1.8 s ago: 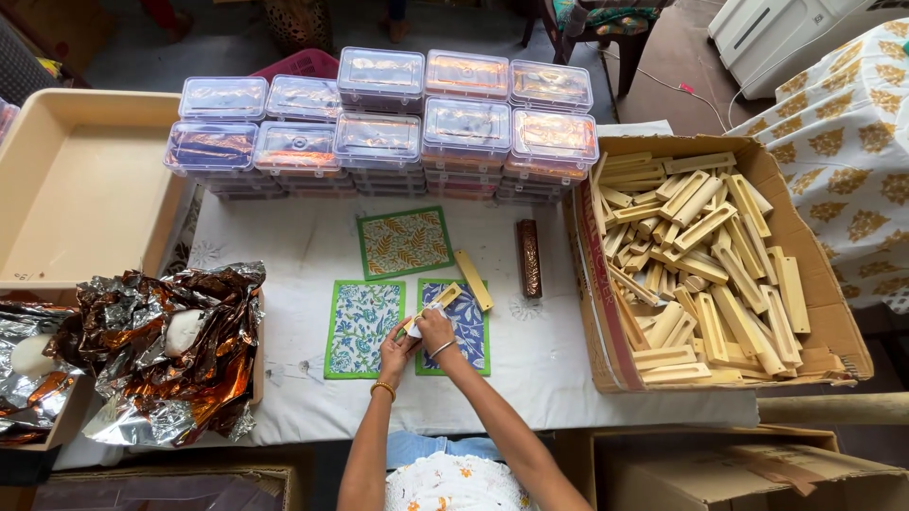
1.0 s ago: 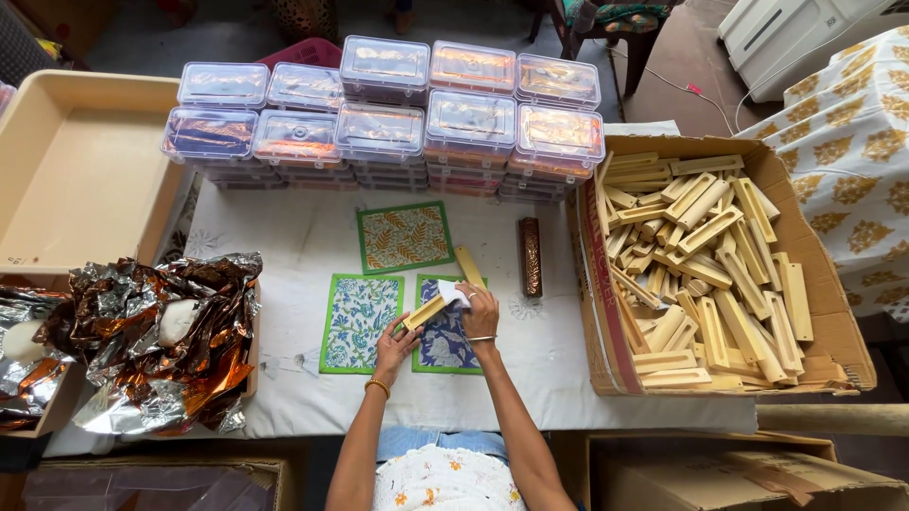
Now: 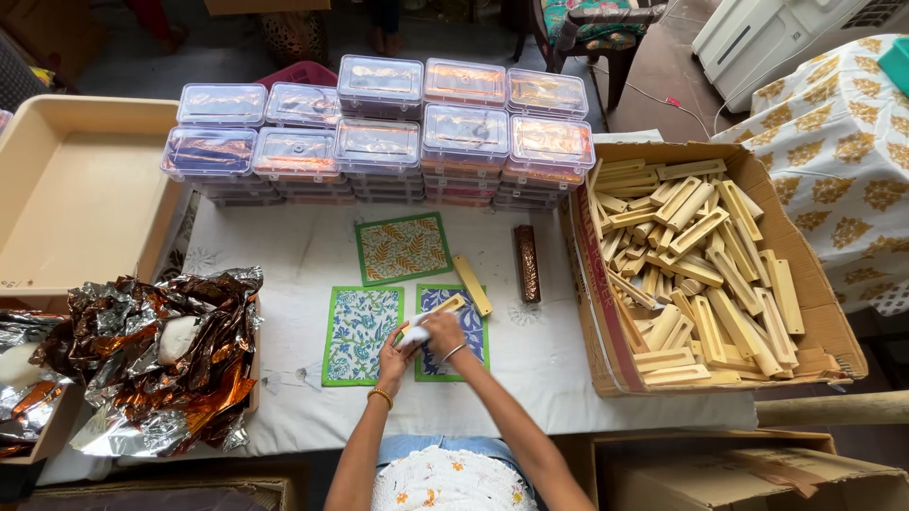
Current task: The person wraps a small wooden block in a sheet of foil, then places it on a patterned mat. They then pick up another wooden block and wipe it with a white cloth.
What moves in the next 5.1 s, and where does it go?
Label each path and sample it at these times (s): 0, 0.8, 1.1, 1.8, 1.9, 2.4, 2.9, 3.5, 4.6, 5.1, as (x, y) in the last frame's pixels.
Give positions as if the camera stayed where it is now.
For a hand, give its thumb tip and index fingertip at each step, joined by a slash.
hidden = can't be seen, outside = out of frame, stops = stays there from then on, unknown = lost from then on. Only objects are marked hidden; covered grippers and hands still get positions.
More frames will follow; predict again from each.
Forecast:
slotted wooden block: (432, 317) (431, 312) (429, 314) (427, 315) (427, 314) (428, 317) (430, 315) (433, 316) (430, 313) (410, 333)
white cloth: (415, 335) (413, 329) (449, 306) (413, 335) (425, 326) (410, 329) (425, 321) (445, 296) (421, 329) (414, 318)
left hand: (412, 338)/(407, 320) (407, 335)/(402, 317) (408, 333)/(404, 319) (406, 337)/(402, 321) (406, 335)/(402, 322) (406, 336)/(402, 321) (407, 332)/(405, 321) (410, 335)/(407, 320) (377, 330)/(409, 326) (377, 331)/(406, 332)
right hand: (429, 333)/(419, 325) (425, 331)/(414, 320) (458, 311)/(442, 303) (434, 336)/(414, 323) (446, 328)/(424, 316) (423, 333)/(416, 325) (440, 326)/(428, 314) (457, 311)/(452, 286) (436, 338)/(413, 312) (429, 334)/(415, 301)

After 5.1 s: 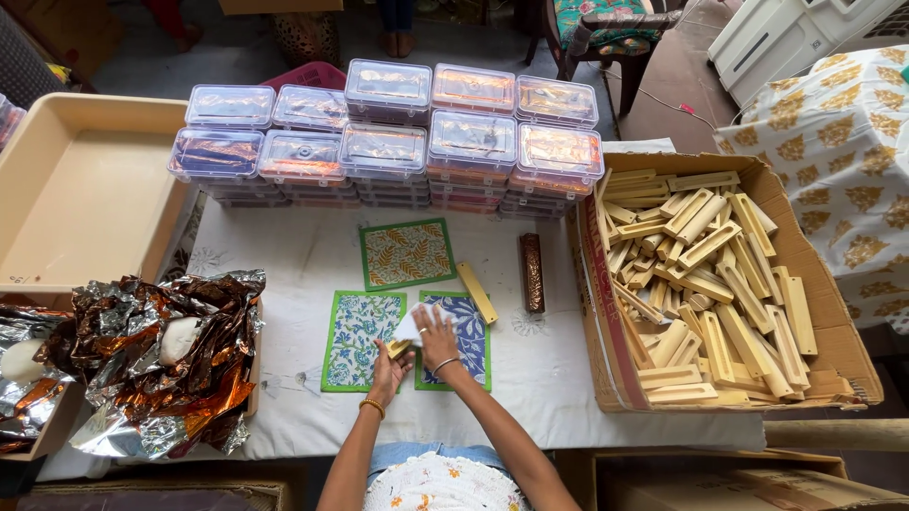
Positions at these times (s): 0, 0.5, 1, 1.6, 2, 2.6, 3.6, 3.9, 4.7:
slotted wooden block: (408, 339) (416, 334) (420, 323) (427, 327) (428, 320) (431, 317) (434, 318) (432, 327) (424, 331)
white cloth: (412, 325) (430, 313) (392, 342) (438, 307) (402, 348) (412, 332) (415, 341) (442, 309) (428, 312)
left hand: (374, 337)/(404, 338) (380, 336)/(409, 336) (389, 338)/(402, 344) (407, 339)/(417, 332) (381, 335)/(405, 339) (399, 338)/(411, 335) (406, 341)/(414, 333) (411, 341)/(411, 327) (374, 333)/(405, 327)
right hand: (427, 341)/(414, 308) (442, 329)/(427, 297) (398, 359)/(380, 333) (448, 317)/(439, 297) (403, 365)/(390, 338) (420, 342)/(410, 316) (422, 352)/(406, 329) (445, 322)/(438, 297) (431, 326)/(419, 302)

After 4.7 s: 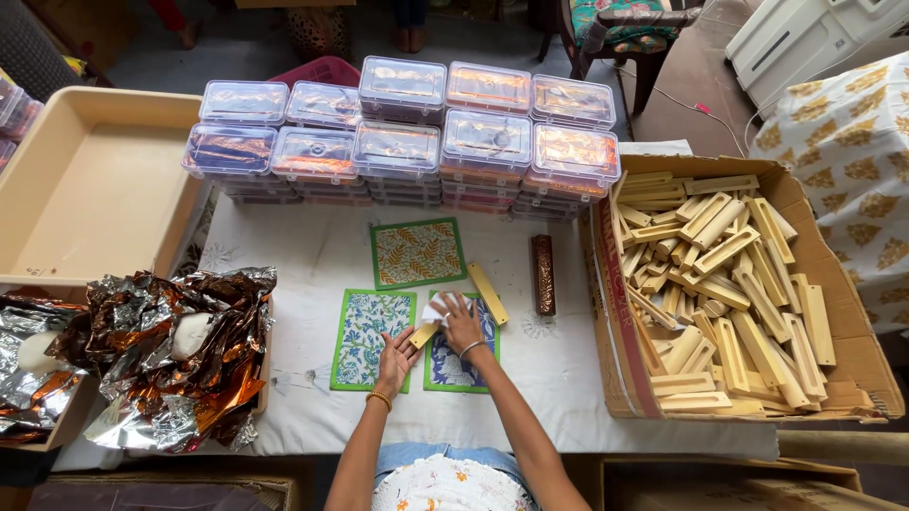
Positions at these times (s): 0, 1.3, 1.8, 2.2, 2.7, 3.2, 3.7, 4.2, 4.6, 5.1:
slotted wooden block: (430, 329) (436, 324) (440, 316) (436, 326) (434, 328) (444, 326) (444, 338) (454, 333) (455, 331) (448, 334)
white cloth: (435, 311) (433, 320) (423, 331) (434, 316) (441, 309) (426, 332) (453, 299) (473, 292) (484, 290) (474, 300)
left hand: (381, 330)/(411, 325) (422, 352)/(412, 323) (421, 347)/(414, 325) (421, 348)/(415, 326) (418, 337)/(417, 325) (427, 347)/(428, 341) (438, 353)/(439, 333) (446, 347)/(447, 333) (448, 349)/(447, 325) (438, 345)/(439, 331)
right hand: (438, 325)/(426, 301) (429, 337)/(429, 309) (427, 346)/(413, 324) (424, 327)/(430, 307) (438, 323)/(433, 302) (429, 348)/(424, 322) (460, 295)/(467, 286) (483, 293)/(480, 290) (489, 290)/(493, 286) (477, 289)/(464, 298)

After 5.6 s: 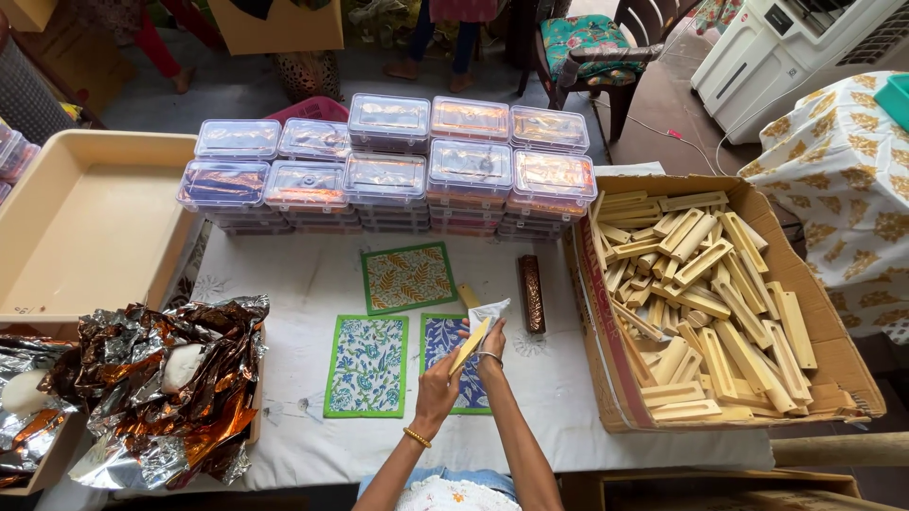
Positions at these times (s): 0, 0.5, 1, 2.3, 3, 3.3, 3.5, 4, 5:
slotted wooden block: (470, 345) (444, 320) (457, 336) (454, 335) (456, 348) (452, 355) (454, 329) (454, 332) (399, 339)
white cloth: (487, 315) (434, 338) (460, 337) (459, 333) (469, 327) (478, 324) (454, 335) (457, 337) (419, 356)
left hand: (460, 367)/(458, 345) (437, 358)/(432, 326) (438, 357)/(437, 345) (444, 367)/(429, 372) (432, 360)/(440, 392) (431, 362)/(440, 392) (430, 347)/(445, 375) (435, 357)/(454, 394) (415, 332)/(403, 329)
right hand: (507, 316)/(477, 312) (446, 326)/(427, 334) (460, 317)/(454, 317) (468, 316)/(445, 318) (457, 319)/(450, 319) (471, 310)/(468, 313) (442, 318)/(441, 330) (451, 319)/(449, 324) (416, 365)/(421, 348)

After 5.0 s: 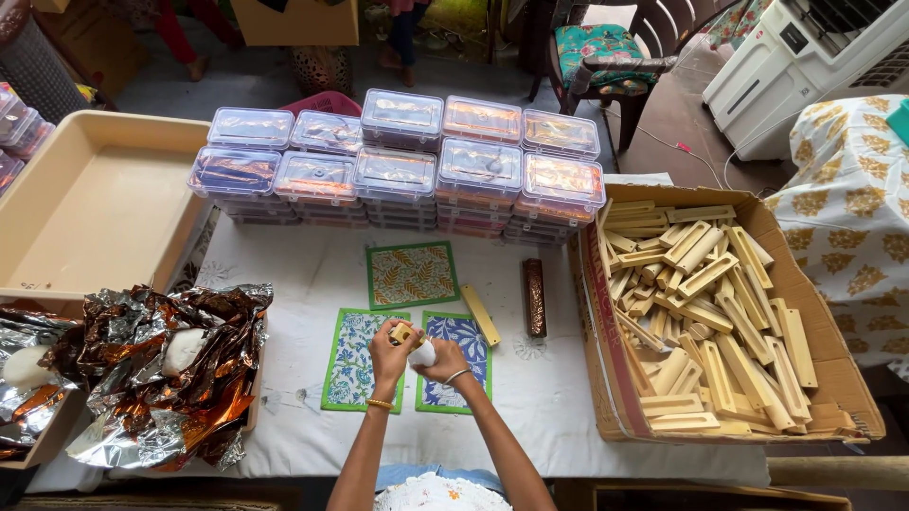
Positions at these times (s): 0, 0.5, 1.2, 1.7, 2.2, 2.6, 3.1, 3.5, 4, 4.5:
slotted wooden block: (403, 335) (405, 337) (436, 340) (435, 341) (436, 347) (434, 349) (450, 337) (447, 330) (450, 354) (462, 344)
white cloth: (422, 353) (453, 340) (466, 330) (480, 338) (461, 335) (464, 335) (473, 337) (446, 340) (461, 330) (467, 335)
left hand: (420, 328)/(407, 326) (381, 324)/(374, 328) (414, 332)/(414, 331) (413, 331)/(412, 332) (428, 337)/(420, 337) (417, 338)/(418, 346) (441, 361)/(428, 363) (438, 351)/(439, 356) (441, 356)/(450, 373) (451, 366)/(436, 367)
right hand: (419, 362)/(424, 345) (432, 343)/(433, 345) (501, 318)/(456, 306) (513, 323)/(479, 298) (471, 318)/(447, 337) (469, 333)/(459, 332) (494, 315)/(467, 316) (442, 324)/(433, 327) (456, 317)/(451, 319) (455, 322)/(458, 324)

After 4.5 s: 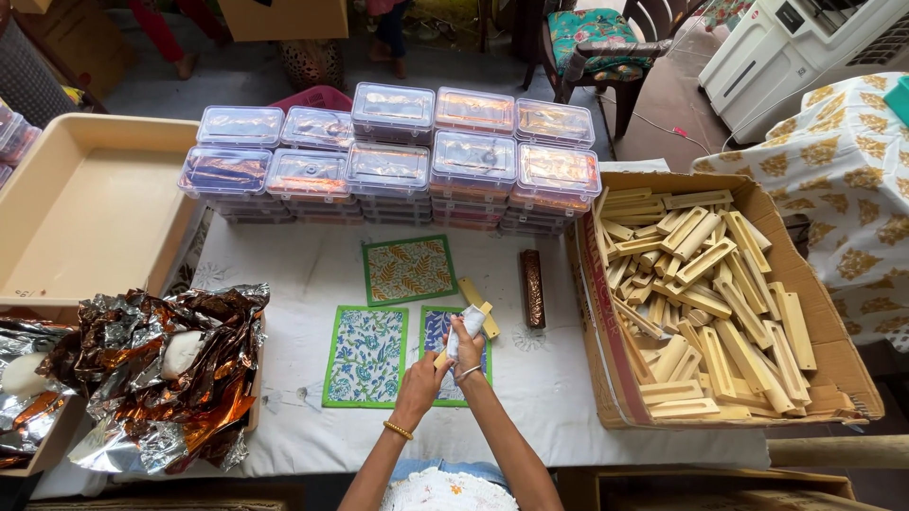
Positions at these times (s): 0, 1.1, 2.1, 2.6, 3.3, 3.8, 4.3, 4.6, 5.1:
slotted wooden block: (462, 338) (451, 355) (376, 308) stops
slotted wooden block: (479, 308) (479, 308) (441, 327) (445, 338) (442, 324) (440, 325) (443, 328) stops
white cloth: (466, 329) (467, 337) (457, 359) (484, 351) (431, 342) (455, 334) (424, 349) (456, 335) (458, 336)
left hand: (451, 360)/(436, 361) (439, 363)/(451, 388) (427, 344)/(440, 347) (434, 361)/(422, 338) (422, 358)/(416, 338) stops
right hand: (454, 316)/(457, 319) (473, 314)/(455, 318) (447, 340)/(447, 346) (482, 339)/(474, 331) (442, 345)/(435, 337) (468, 333)/(452, 331) (436, 346)/(428, 342) (463, 331)/(457, 331) (467, 332)/(457, 333)

